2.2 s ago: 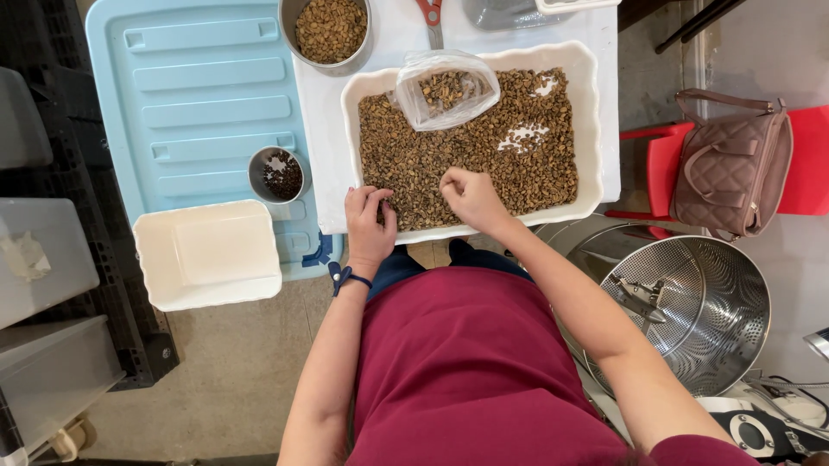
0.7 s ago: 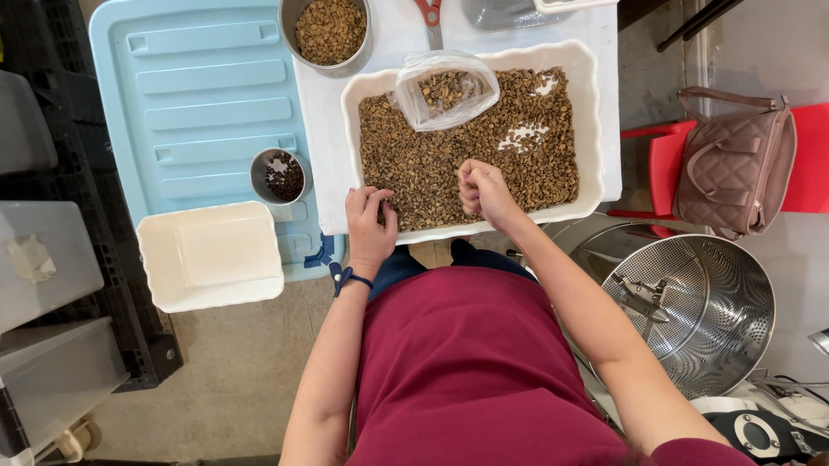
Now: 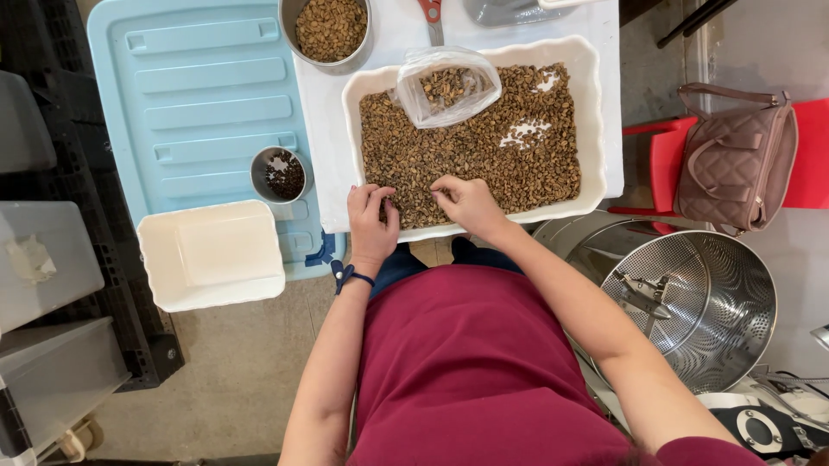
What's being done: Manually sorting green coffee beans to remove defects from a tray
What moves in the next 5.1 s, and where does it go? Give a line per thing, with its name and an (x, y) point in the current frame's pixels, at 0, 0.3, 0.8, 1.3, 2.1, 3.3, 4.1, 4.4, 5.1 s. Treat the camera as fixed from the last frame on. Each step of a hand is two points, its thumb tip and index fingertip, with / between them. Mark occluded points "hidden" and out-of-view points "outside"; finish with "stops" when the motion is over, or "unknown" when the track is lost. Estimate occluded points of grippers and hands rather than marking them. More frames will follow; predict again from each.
handful of picked coffee beans: (440, 194) (430, 192) (440, 184) (466, 187) (537, 144) (515, 159) hidden hidden hidden
right hand: (440, 196)/(429, 190) (428, 192)/(425, 186) (439, 181)/(433, 183) (461, 191)/(458, 192) (536, 146)/(529, 145) (512, 160)/(506, 157) (512, 164)/(508, 161) (508, 160)/(506, 160) (561, 142)/(546, 150)

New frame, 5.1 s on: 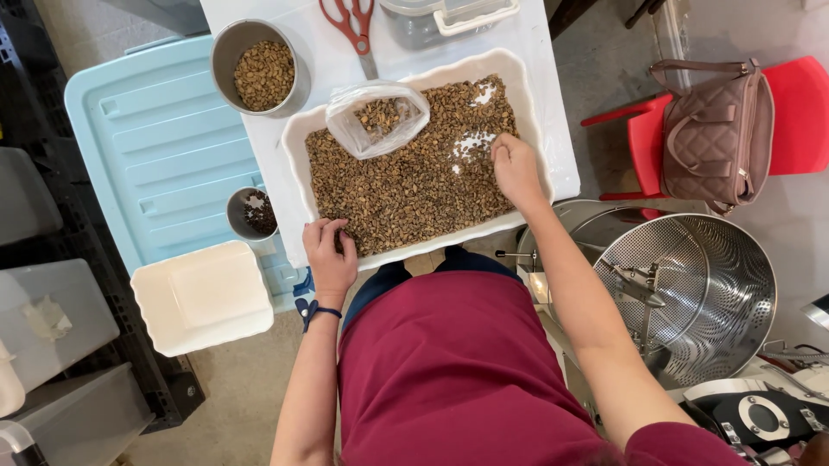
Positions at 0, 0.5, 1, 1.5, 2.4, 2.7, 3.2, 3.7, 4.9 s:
handful of picked coffee beans: hidden (503, 122) (507, 123) (489, 144) (266, 85) hidden hidden hidden hidden
left hand: (340, 233)/(345, 225) (339, 233)/(343, 224) (345, 234)/(344, 219) (251, 161)/(191, 145) (348, 244)/(343, 222) (342, 253)/(341, 230) (366, 234)/(350, 210) (396, 251)/(338, 203) (390, 246)/(332, 203)
right hand: (503, 152)/(490, 162) (505, 119)/(505, 109) (504, 115)/(504, 118) (493, 142)/(486, 139) (257, 89)/(262, 106) (229, 88)/(239, 87) (475, 183)/(486, 170) (409, 211)/(416, 185) (469, 180)/(467, 176)

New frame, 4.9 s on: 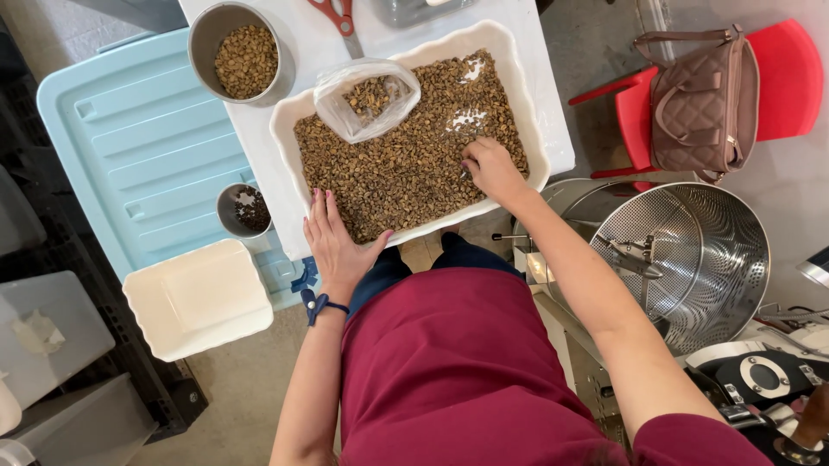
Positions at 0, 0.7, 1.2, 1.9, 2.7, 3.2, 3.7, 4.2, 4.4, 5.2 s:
handful of picked coffee beans: (466, 164) (445, 163) (424, 169) (429, 168) (428, 179) (426, 171) (400, 171) (421, 158) (420, 158) (366, 162)
right hand: (465, 161)/(463, 157) (449, 164)/(433, 163) (421, 167)/(417, 165) (425, 157)/(420, 166) (423, 162)/(410, 170) (419, 164)/(417, 172) (398, 170)/(390, 164) (413, 160)/(407, 165) (422, 158)/(411, 165) (364, 164)/(354, 161)

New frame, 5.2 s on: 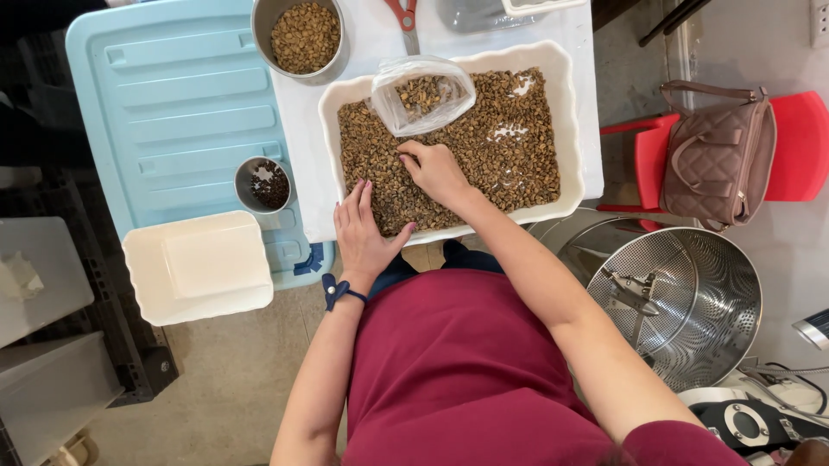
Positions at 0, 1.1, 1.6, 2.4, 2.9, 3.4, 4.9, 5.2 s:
handful of picked coffee beans: (405, 155) (414, 152) (404, 153) (426, 149) (449, 197) (454, 180) (396, 170) (382, 175)
right hand: (403, 157)/(394, 152) (406, 153)/(404, 154) (403, 152)/(398, 150) (430, 156)/(423, 166) (448, 198)/(435, 195) (460, 181)/(443, 190) (393, 169)/(388, 176) (383, 175)/(378, 173)

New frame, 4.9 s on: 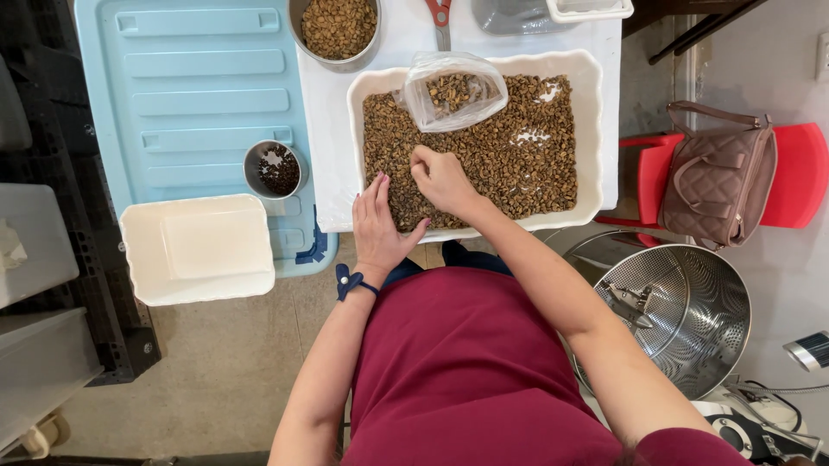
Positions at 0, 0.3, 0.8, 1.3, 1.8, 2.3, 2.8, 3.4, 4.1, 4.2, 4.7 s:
handful of picked coffee beans: (420, 166) (404, 169) (400, 166) (395, 169) (358, 66) hidden hidden hidden hidden hidden hidden
handful of picked coffee beans: hidden hidden hidden hidden hidden hidden hidden (453, 163) (418, 172) (418, 172) (430, 159)
left hand: (428, 218)/(388, 177) (427, 219)/(386, 177) (427, 219)/(385, 177) (426, 219)/(385, 177) (421, 216)/(388, 178) (420, 200)/(397, 169) (413, 167)/(398, 150) (392, 173)/(393, 158) (386, 182)/(388, 164) stops
right hand: (417, 164)/(410, 170) (405, 169)/(400, 167) (400, 165)/(397, 163) (397, 166)/(394, 168) (355, 76)/(360, 82) (358, 28)/outside (448, 171)/(443, 161) (448, 164)/(446, 166) (418, 174)/(412, 167) (421, 173)/(413, 168) (432, 159)/(420, 167)

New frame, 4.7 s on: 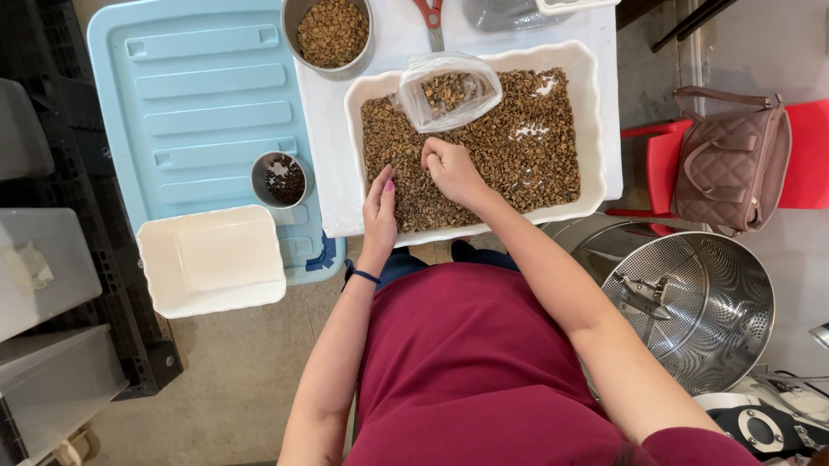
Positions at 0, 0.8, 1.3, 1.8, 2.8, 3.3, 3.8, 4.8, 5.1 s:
handful of picked coffee beans: (430, 157) (440, 164) (451, 197) (434, 210) (437, 189) (425, 197) (437, 188) (403, 203) (423, 197)
right hand: (432, 157)/(420, 165) (443, 165)/(433, 177) (450, 196)/(441, 206) (433, 211)/(428, 206) (438, 192)/(426, 187) (426, 197)/(421, 196) (437, 182)/(430, 185) (404, 206)/(405, 205) (424, 204)/(422, 212)

